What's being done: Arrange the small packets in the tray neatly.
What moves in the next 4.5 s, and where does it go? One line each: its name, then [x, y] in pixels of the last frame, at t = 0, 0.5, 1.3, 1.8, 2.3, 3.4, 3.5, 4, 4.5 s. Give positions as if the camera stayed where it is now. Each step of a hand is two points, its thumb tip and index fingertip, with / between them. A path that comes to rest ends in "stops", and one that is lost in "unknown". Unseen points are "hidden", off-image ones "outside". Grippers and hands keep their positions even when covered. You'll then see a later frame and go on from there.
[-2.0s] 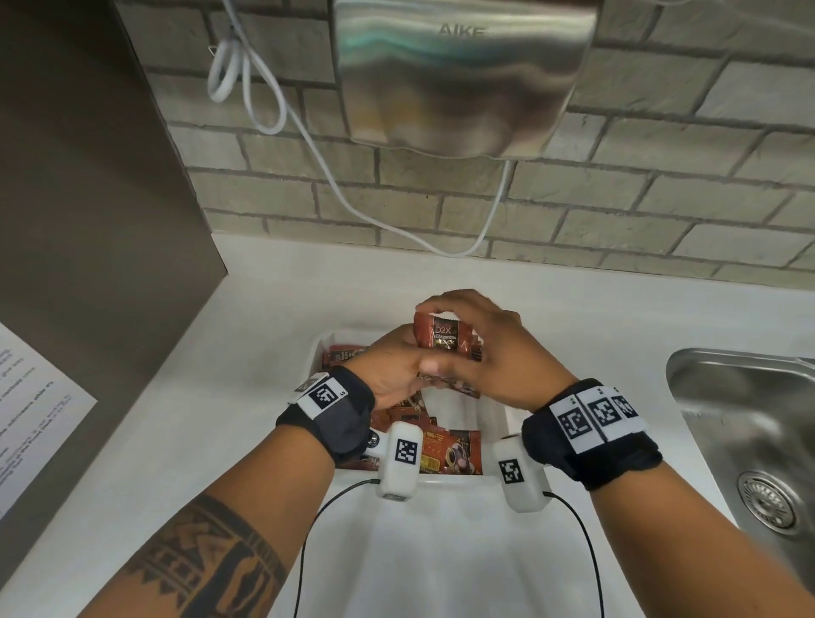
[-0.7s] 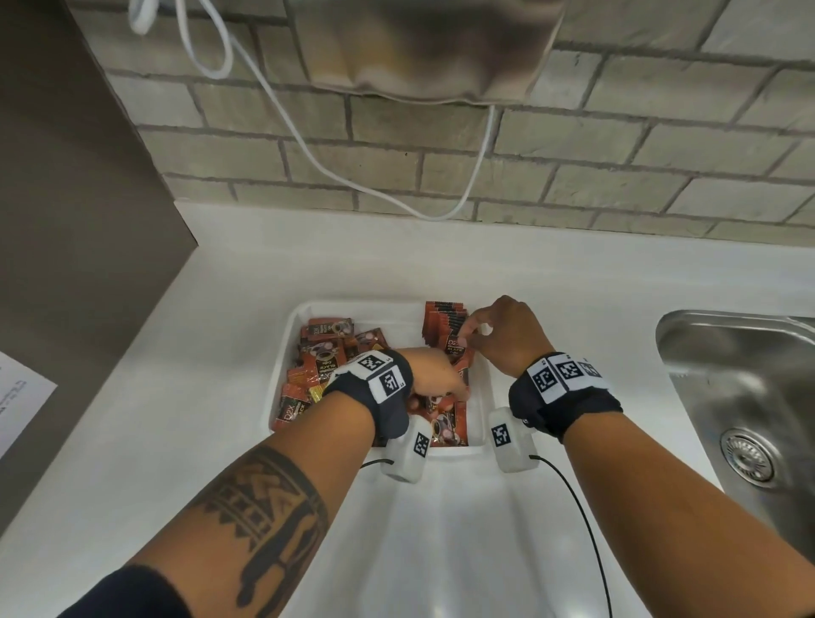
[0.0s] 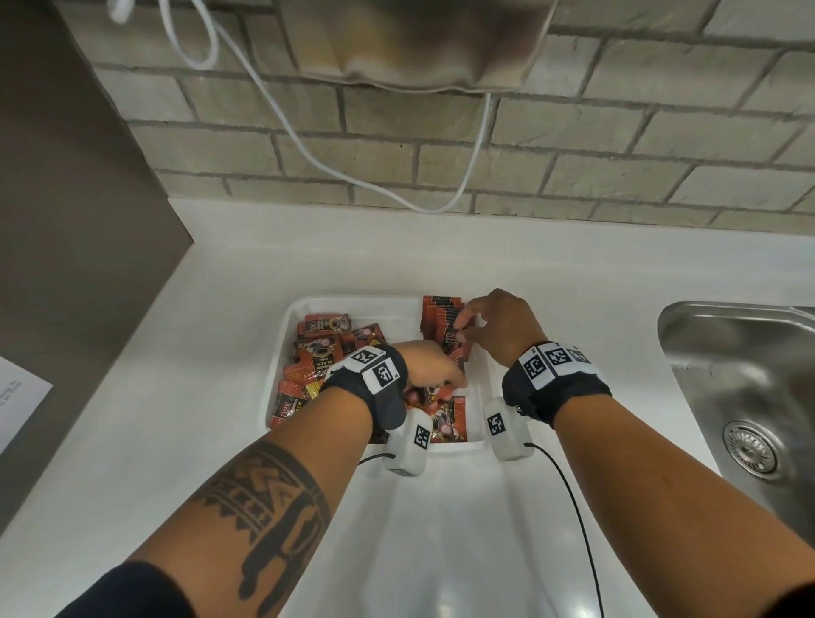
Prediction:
stack of red coffee packets: [430, 395] [432, 394] [440, 335] [421, 378] [433, 395] [440, 343] [440, 341] [424, 345] hidden
red coffee packet: hidden hidden [444, 331] [458, 349] [460, 348] hidden hidden hidden hidden
red coffee packet: hidden hidden hidden hidden hidden [452, 337] [453, 335] [460, 348] [463, 356]
left hand: [462, 386]/[445, 395] [464, 383]/[448, 391] [465, 355]/[464, 334] [445, 368]/[436, 373] [469, 381]/[454, 396] [468, 361]/[465, 350] [464, 360]/[462, 351] [436, 374]/[408, 377] [471, 391]/[447, 377]
right hand: [457, 334]/[457, 327] [464, 326]/[457, 321] [458, 326]/[460, 321] [472, 337]/[473, 336] [467, 333]/[463, 333] [457, 339]/[459, 328] [459, 332]/[467, 324] [473, 330]/[474, 332] [450, 339]/[448, 338]

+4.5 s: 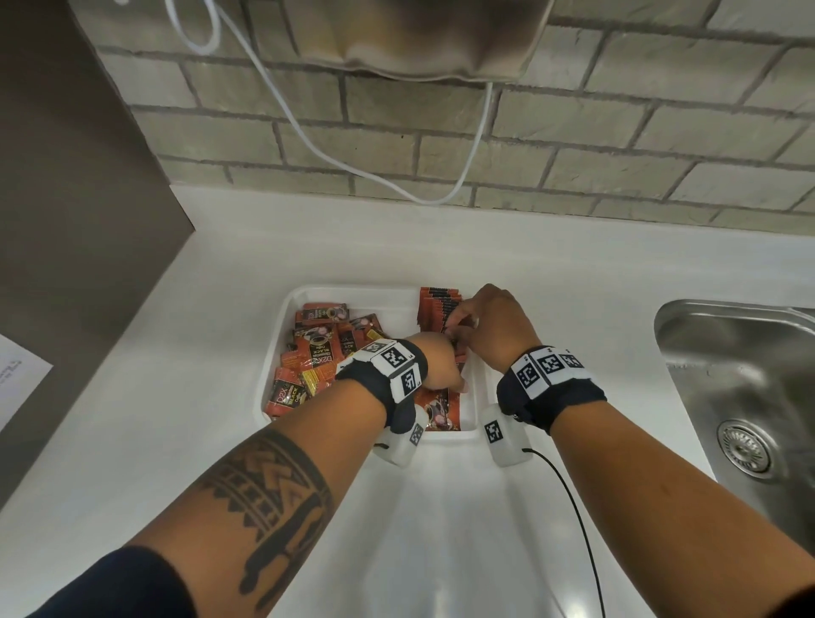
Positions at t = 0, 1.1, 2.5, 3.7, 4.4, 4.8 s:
stack of red coffee packets: hidden [443, 347] [448, 350] [428, 385] [432, 387] [448, 337]
left hand: [466, 382]/[443, 368] [446, 373]/[438, 376] [456, 368]/[450, 371] [456, 384]/[431, 380] [464, 387]/[436, 386] [452, 364]/[457, 366]
right hand: [446, 330]/[444, 329] [470, 323]/[467, 321] [475, 330]/[474, 334] [457, 329]/[452, 336] [462, 336]/[457, 327] [464, 324]/[466, 332]

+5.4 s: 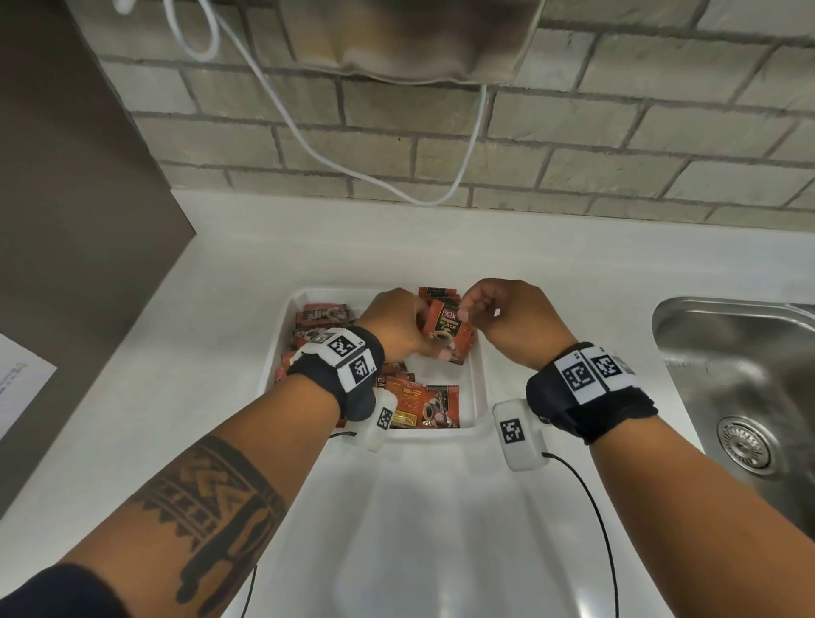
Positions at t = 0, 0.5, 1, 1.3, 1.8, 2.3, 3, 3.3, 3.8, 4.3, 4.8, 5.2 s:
stack of red coffee packets: [447, 330] [461, 349] [460, 343] [459, 345] [451, 343] [451, 343] [451, 343] [451, 343] [451, 343] [451, 343] hidden hidden
orange packet with yellow label: [406, 404] [406, 404] [406, 404] [406, 404] [406, 404] [406, 404] [401, 406] [400, 407] [399, 405] [396, 404] [413, 389] [427, 377]
left hand: [452, 354]/[427, 343] [451, 377]/[440, 370] [445, 381]/[439, 372] [454, 378]/[444, 370] [432, 375]/[433, 369] [394, 387]/[386, 375] [382, 383]/[382, 376] [383, 369]/[387, 366] [374, 376]/[376, 368] [370, 382]/[378, 365] stops
right hand: [466, 311]/[462, 315] [466, 338]/[459, 344] [464, 339]/[456, 333] [463, 338]/[457, 331] [473, 330]/[462, 330] [420, 400]/[433, 393] [401, 405]/[415, 368] [400, 407]/[411, 374] [400, 411]/[413, 382] [393, 411]/[409, 377] [411, 393]/[422, 371] [430, 382]/[432, 360]

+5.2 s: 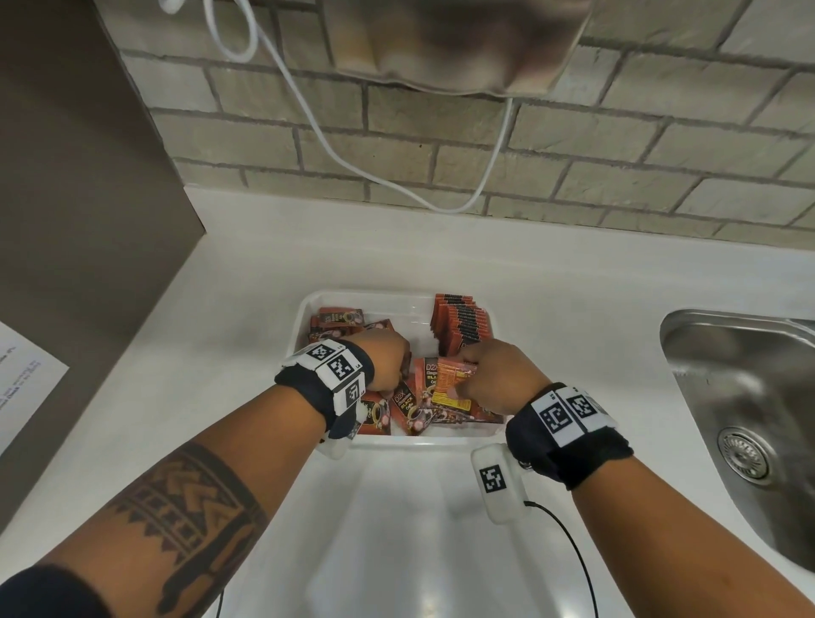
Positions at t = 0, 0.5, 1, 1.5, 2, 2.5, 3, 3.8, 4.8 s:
orange packet with yellow label: [447, 385] [454, 378] [448, 388] [433, 394] [455, 377] [445, 331] [404, 313] [423, 282] [436, 278]
bunch of red coffee packets: hidden hidden [413, 402] [415, 411] [431, 394] [418, 344] [388, 334] [375, 303] [371, 295]
left hand: [387, 391]/[392, 371] [395, 393]/[401, 372] [408, 382]/[407, 375] [387, 376]/[406, 377] [387, 385]/[399, 389] [397, 306]/[407, 313] [378, 284]/[415, 302] [367, 295]/[377, 296] [354, 284]/[366, 277]
right hand: [450, 390]/[450, 368] [458, 388]/[459, 369] [448, 398]/[450, 375] [434, 402]/[440, 394] [458, 383]/[463, 377] [444, 340]/[447, 337] [389, 322]/[397, 301] [415, 286]/[429, 278] [430, 281]/[452, 257]

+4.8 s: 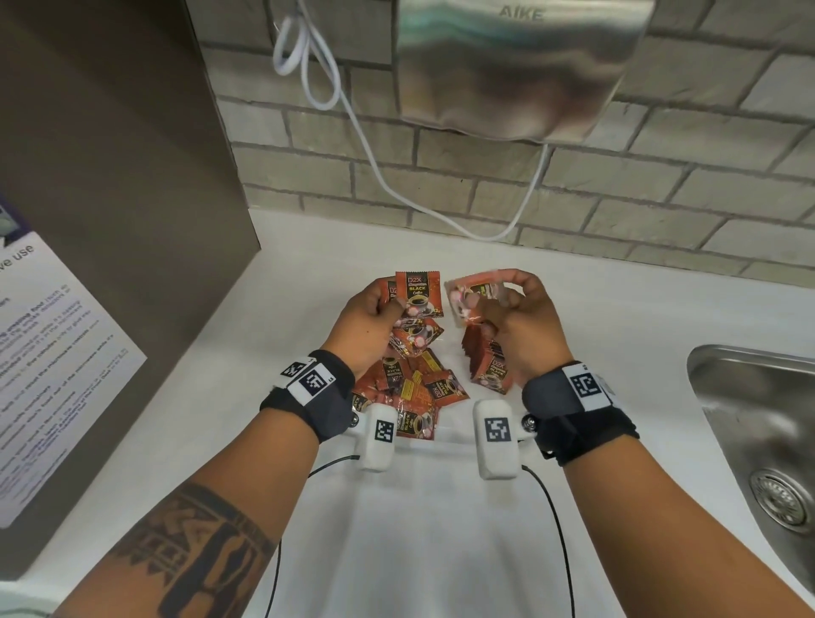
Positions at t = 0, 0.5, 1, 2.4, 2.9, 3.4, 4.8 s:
orange packet with yellow label: [476, 296] [446, 300] [417, 310] hidden hidden hidden hidden
bunch of red coffee packets: [415, 308] [426, 326] [423, 328] [424, 303] [439, 297] [437, 291] [449, 323]
left hand: [402, 297]/[413, 292] [424, 304]/[432, 294] [425, 328]/[425, 288] [417, 296]/[422, 266] [415, 288]/[418, 273] [432, 291]/[425, 280] [439, 344]/[474, 294]
right hand: [471, 298]/[491, 278] [435, 293]/[446, 280] [468, 294]/[466, 277] [424, 309]/[441, 297] [441, 310]/[444, 290] [428, 312]/[443, 289] [442, 316]/[440, 323]

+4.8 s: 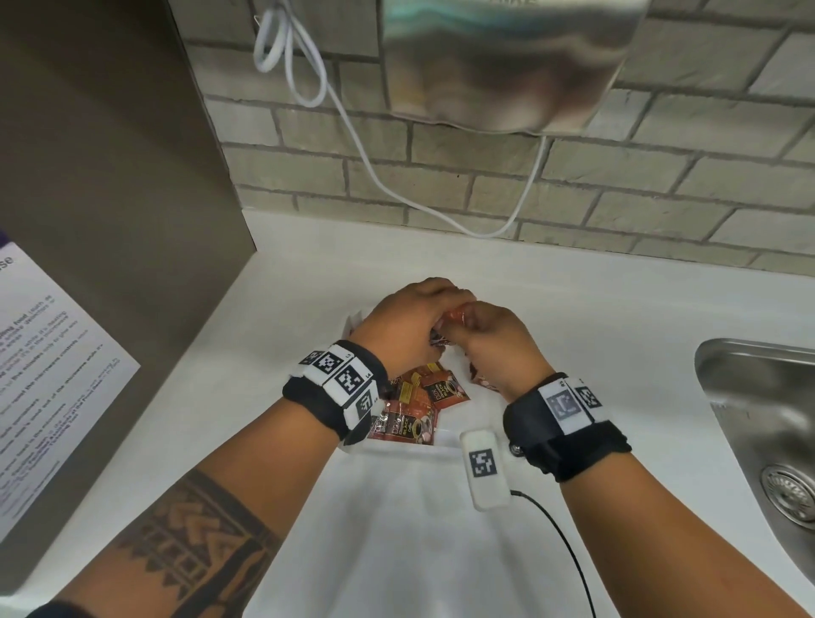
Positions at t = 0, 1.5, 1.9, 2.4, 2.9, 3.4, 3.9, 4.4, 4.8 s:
bunch of red coffee packets: [446, 325] [465, 329] [431, 364] [477, 417] [476, 414] [475, 414] [490, 368] [454, 378] [469, 418]
red coffee packet: hidden [472, 328] [508, 348] [509, 376] [507, 375] [507, 373] hidden hidden hidden
red coffee packet: hidden hidden hidden hidden hidden hidden [500, 364] [508, 365] [507, 381]
left hand: [436, 347]/[471, 295] [494, 359]/[490, 324] [457, 362]/[450, 358] [511, 420]/[490, 429] [511, 416]/[489, 422] [504, 420]/[487, 421] [506, 400]/[511, 380] [483, 403]/[455, 402] [504, 422]/[488, 420]
right hand: [438, 318]/[436, 325] [487, 317]/[485, 311] [535, 331]/[524, 339] [517, 369]/[507, 376] [513, 369]/[506, 363] [515, 359]/[510, 352] [510, 358]/[513, 349] [523, 349]/[524, 354] [513, 370]/[506, 378]

